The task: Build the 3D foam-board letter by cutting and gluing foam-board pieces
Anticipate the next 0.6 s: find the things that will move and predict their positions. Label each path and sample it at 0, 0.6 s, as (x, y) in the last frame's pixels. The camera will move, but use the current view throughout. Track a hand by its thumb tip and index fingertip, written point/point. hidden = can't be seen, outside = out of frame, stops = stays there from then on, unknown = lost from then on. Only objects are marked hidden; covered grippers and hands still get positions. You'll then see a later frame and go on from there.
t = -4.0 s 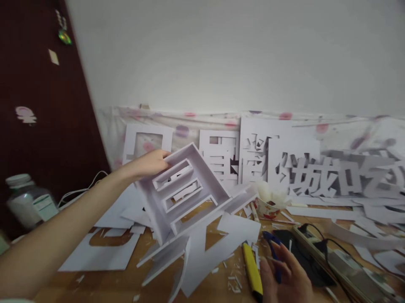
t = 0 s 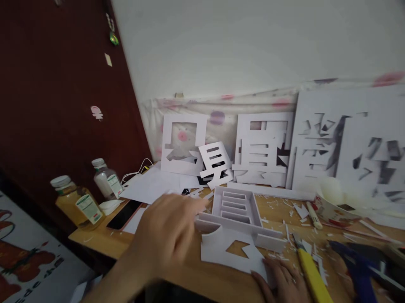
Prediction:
left hand: (183, 207)/(198, 196) (186, 198)/(187, 192)
right hand: (254, 271)/(262, 259) (246, 255)/(254, 251)

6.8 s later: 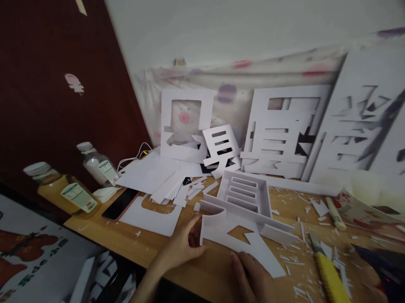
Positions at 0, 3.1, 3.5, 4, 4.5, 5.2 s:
yellow utility knife: (330, 274) (236, 226) (228, 221) (226, 219) stops
small rectangular white foam-board piece: (202, 231) (199, 239) stops
left hand: (204, 248)/(202, 216) (198, 252)/(202, 223) (198, 254)/(202, 222) stops
right hand: (231, 258)/(229, 266) (247, 267)/(229, 240) (233, 247)/(221, 239) (234, 245)/(223, 240) (237, 249)/(222, 239) (239, 247)/(222, 236)

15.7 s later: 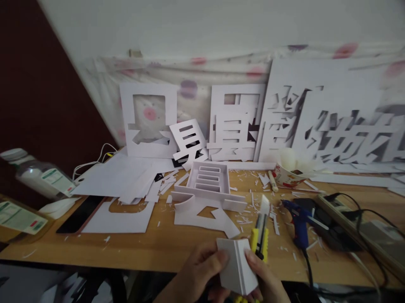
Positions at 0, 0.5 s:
yellow utility knife: (259, 241) (282, 251)
small rectangular white foam-board piece: (237, 265) (253, 251)
left hand: (224, 244)/(236, 268) (224, 237)/(217, 257)
right hand: (243, 247)/(237, 260) (254, 244)/(263, 269)

